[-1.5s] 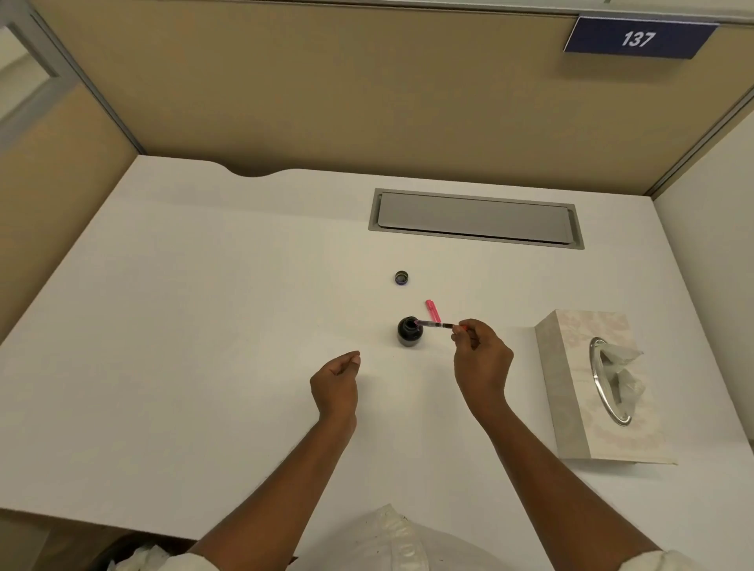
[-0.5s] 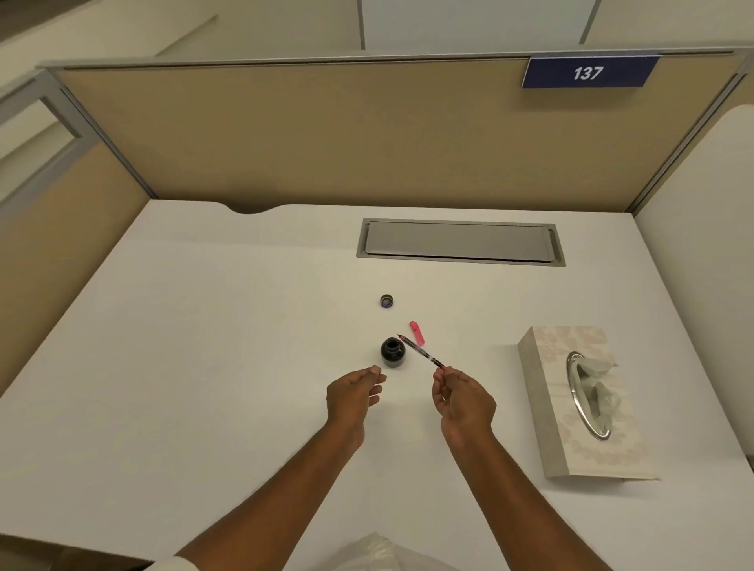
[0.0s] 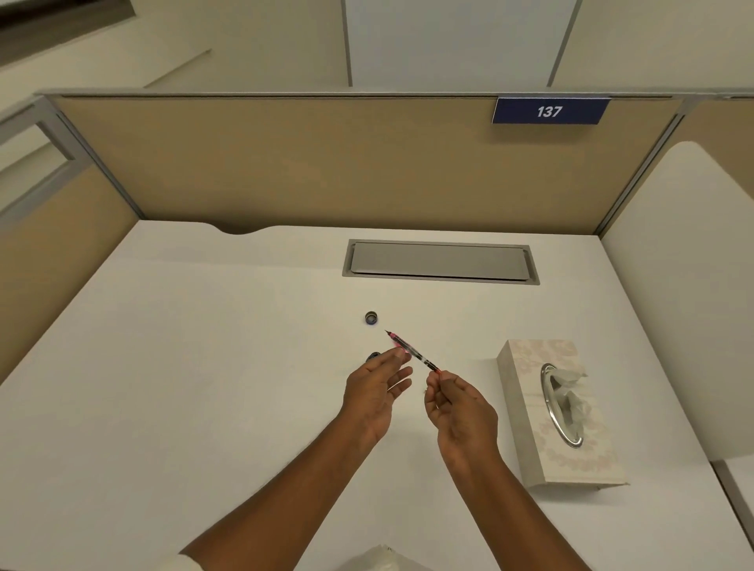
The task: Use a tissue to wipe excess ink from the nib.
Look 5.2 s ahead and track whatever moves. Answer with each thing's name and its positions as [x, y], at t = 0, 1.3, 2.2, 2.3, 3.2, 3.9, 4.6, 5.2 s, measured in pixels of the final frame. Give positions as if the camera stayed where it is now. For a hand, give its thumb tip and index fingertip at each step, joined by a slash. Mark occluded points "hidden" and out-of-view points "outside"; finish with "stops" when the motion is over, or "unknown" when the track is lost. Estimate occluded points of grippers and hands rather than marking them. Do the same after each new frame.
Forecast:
fountain pen nib section with red-ended converter: [418, 356] [444, 376] [446, 389] [446, 388] [447, 389] [448, 392] [481, 385] [553, 387]
white tissue: [570, 398] [570, 398] [567, 384] [568, 384] [581, 378] [586, 361] [583, 363] [567, 383]
left hand: [404, 354]/[407, 352] [433, 364]/[436, 365] [431, 372]/[441, 370] [432, 372]/[443, 370] [433, 373]/[444, 371] [433, 376]/[442, 374] [473, 370]/[482, 370] [543, 373]/[548, 373]
right hand: [439, 380]/[437, 376] [585, 399]/[598, 395] [582, 406]/[578, 409] [587, 406]/[581, 406] [603, 384]/[601, 374] [614, 337]/[610, 338] [585, 343]/[609, 347] [566, 392]/[578, 390]

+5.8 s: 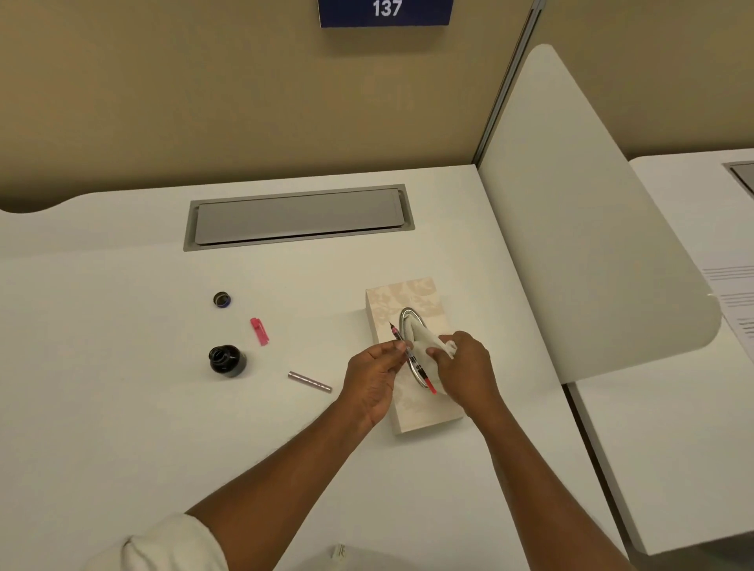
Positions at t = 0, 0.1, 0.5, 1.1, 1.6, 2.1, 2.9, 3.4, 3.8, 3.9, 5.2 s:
fountain pen nib section with red-ended converter: [413, 359] [413, 359] [409, 359] [410, 360] [382, 367] [322, 407] [233, 438] [216, 428] [207, 434] [206, 438] [192, 432]
white tissue: [429, 346] [431, 346] [436, 345] [463, 340] [543, 306] [508, 335] [313, 385] [267, 363] [249, 364] [237, 368] [197, 375]
left hand: [404, 347]/[408, 344] [403, 347]/[407, 345] [398, 348]/[405, 347] [400, 350]/[405, 347] [370, 356]/[378, 354] [308, 392]/[318, 391] [224, 418]/[234, 420] [210, 409]/[214, 407] [203, 413]/[210, 413] [202, 415]/[211, 416] [194, 407]/[199, 406]
right hand: [433, 346]/[442, 343] [438, 345]/[447, 346] [461, 350]/[467, 358] [511, 331]/[520, 341] [616, 311]/[639, 315] [511, 315]/[572, 299] [328, 348]/[327, 348] [263, 376]/[289, 340] [243, 373]/[258, 363] [234, 374]/[249, 369] [225, 373]/[202, 370]

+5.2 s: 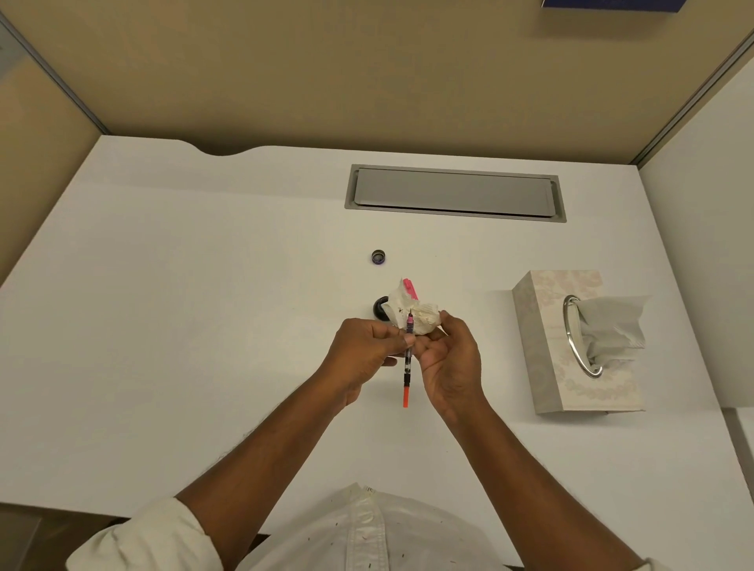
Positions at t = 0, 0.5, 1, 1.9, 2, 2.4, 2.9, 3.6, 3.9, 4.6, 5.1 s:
fountain pen nib section with red-ended converter: [408, 359] [411, 361] [405, 365] [400, 378] [399, 378] [400, 378] [397, 378] [398, 377] [396, 376] [397, 375] [399, 367]
white tissue: [412, 312] [414, 312] [410, 315] [415, 330] [416, 330] [416, 333] [416, 334] [416, 333] [421, 327] [434, 322] [441, 314]
left hand: [413, 338]/[413, 338] [415, 340]/[415, 342] [412, 345]/[410, 346] [413, 359]/[408, 364] [414, 358]/[408, 366] [415, 360]/[408, 366] [411, 361]/[406, 367] [412, 360]/[404, 367] [412, 360]/[406, 367] [409, 356]/[408, 361] [405, 352]/[410, 351]
right hand: [434, 316]/[421, 308] [438, 313]/[421, 307] [426, 322]/[422, 322] [416, 331]/[403, 319] [416, 331]/[404, 319] [414, 331]/[406, 318] [415, 333]/[408, 324] [415, 331]/[412, 326] [419, 327]/[411, 321] [436, 318]/[430, 315] [436, 324]/[437, 314]

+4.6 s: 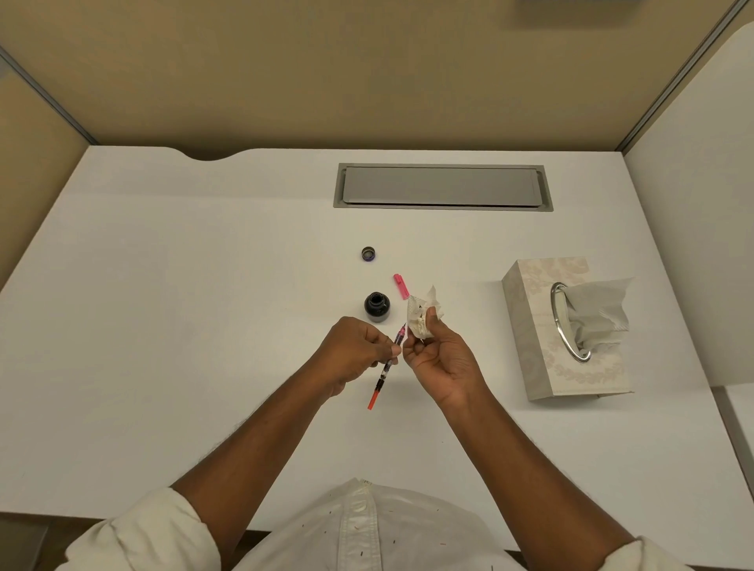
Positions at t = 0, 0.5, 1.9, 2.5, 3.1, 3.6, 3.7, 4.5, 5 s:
fountain pen nib section with red-ended converter: [386, 367] [388, 360] [408, 364] [388, 344] [368, 309] [379, 315] [384, 321] [418, 337] [414, 331]
silver-pink pen barrel: [454, 341] [454, 341] [454, 341] [454, 341] [449, 322] [442, 387] [449, 397] [459, 389] [453, 373]
white tissue: [422, 314] [427, 306] [397, 328] [382, 315] [353, 288] [361, 292] [365, 296] [404, 318] [401, 314]
left hand: [397, 349]/[397, 353] [393, 344]/[398, 343] [404, 351]/[413, 346] [380, 331]/[385, 327] [357, 300]/[361, 294] [367, 302]/[371, 303] [370, 307]/[375, 308] [411, 331]/[415, 326] [407, 328]/[409, 319]
right hand: [423, 310]/[418, 308] [423, 316]/[424, 306] [406, 344]/[403, 343] [457, 348]/[467, 331] [456, 340]/[454, 337] [439, 393]/[443, 386] [441, 397]/[446, 390] [453, 384]/[451, 384] [445, 365]/[452, 359]

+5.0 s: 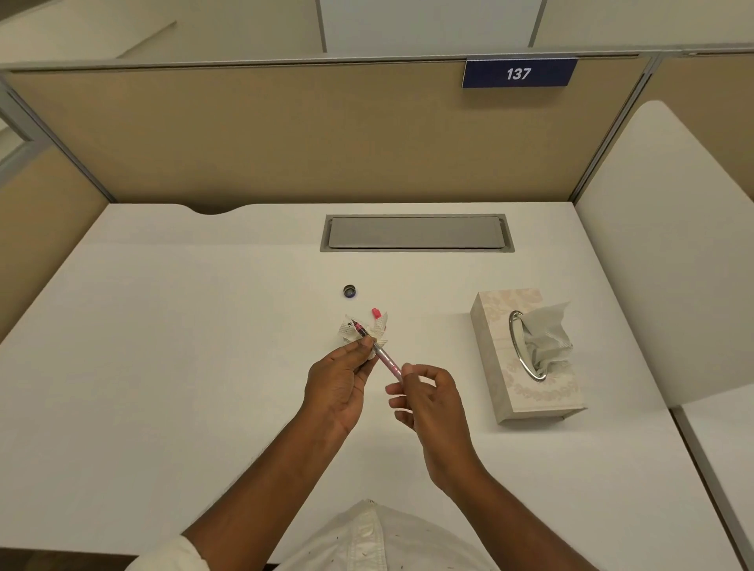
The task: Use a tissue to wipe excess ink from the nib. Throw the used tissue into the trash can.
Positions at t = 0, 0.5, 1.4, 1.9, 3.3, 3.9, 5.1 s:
fountain pen nib section with red-ended converter: [376, 347] [375, 349] [374, 350] [376, 349] [379, 368] [385, 378] [420, 359]
silver-pink pen barrel: [392, 367] [396, 374] [398, 376] [398, 372] [395, 388] [398, 398] [427, 373]
white tissue: [364, 332] [364, 336] [362, 336] [364, 335] [366, 351] [374, 366] [312, 387]
left hand: [369, 343]/[372, 337] [370, 346]/[372, 344] [368, 348]/[369, 343] [371, 348]/[372, 343] [373, 365]/[374, 358] [385, 378]/[383, 372] [317, 407]/[298, 408]
right hand: [398, 372]/[407, 369] [421, 372]/[400, 395] [411, 391]/[413, 396] [417, 387]/[411, 400] [416, 403]/[403, 421] [396, 409]/[405, 410] [424, 381]/[429, 383]

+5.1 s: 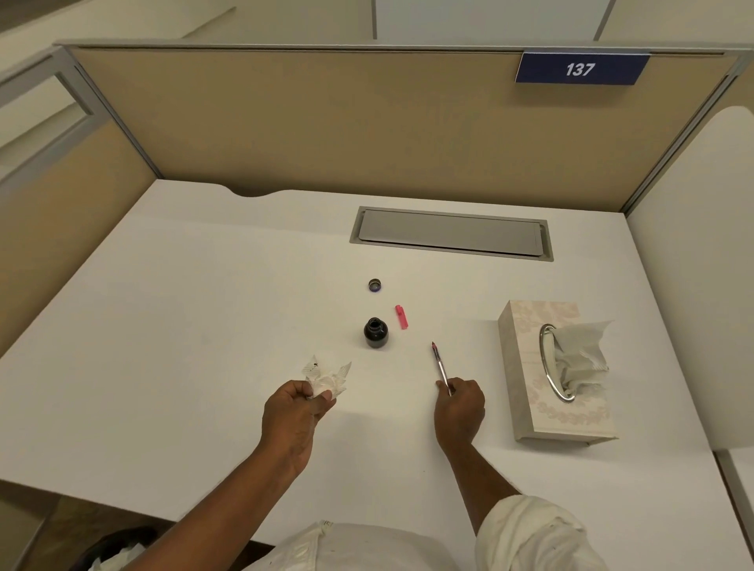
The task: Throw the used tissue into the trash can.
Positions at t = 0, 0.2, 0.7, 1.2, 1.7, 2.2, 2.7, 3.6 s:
white tissue: [326, 378] [323, 376] [321, 375] [320, 377] [317, 387] [300, 419] [174, 477] outside
left hand: [330, 399]/[311, 397] [325, 396]/[306, 395] [325, 396]/[307, 394] [323, 400]/[305, 399] [319, 405]/[304, 405] [303, 438]/[279, 438] [177, 492]/[165, 488] outside
right hand: [442, 386]/[447, 388] [439, 384]/[445, 388] [439, 385]/[446, 387] [437, 386]/[447, 387] [433, 390]/[455, 388] [367, 413]/[374, 402] [190, 483]/[185, 488] outside

